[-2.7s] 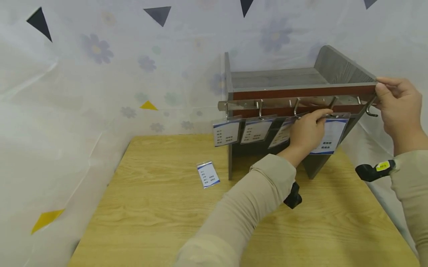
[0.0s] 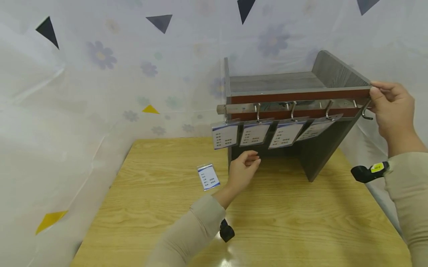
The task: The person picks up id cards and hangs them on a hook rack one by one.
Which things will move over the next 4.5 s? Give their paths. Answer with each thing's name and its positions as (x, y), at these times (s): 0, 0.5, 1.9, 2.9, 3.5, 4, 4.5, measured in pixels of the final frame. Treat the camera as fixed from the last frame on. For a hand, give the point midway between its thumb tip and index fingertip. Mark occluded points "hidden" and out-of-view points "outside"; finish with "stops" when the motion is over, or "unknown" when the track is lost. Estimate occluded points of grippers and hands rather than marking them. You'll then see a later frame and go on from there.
left hand: (262, 156) (231, 165) (202, 168) (204, 172) (209, 174) (209, 179) (207, 177)

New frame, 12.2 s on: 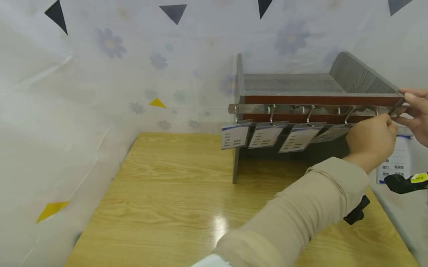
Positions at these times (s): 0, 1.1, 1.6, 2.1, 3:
blue and white ID card in clear holder: (394, 158) (392, 156) (389, 154) (380, 151) (374, 137)

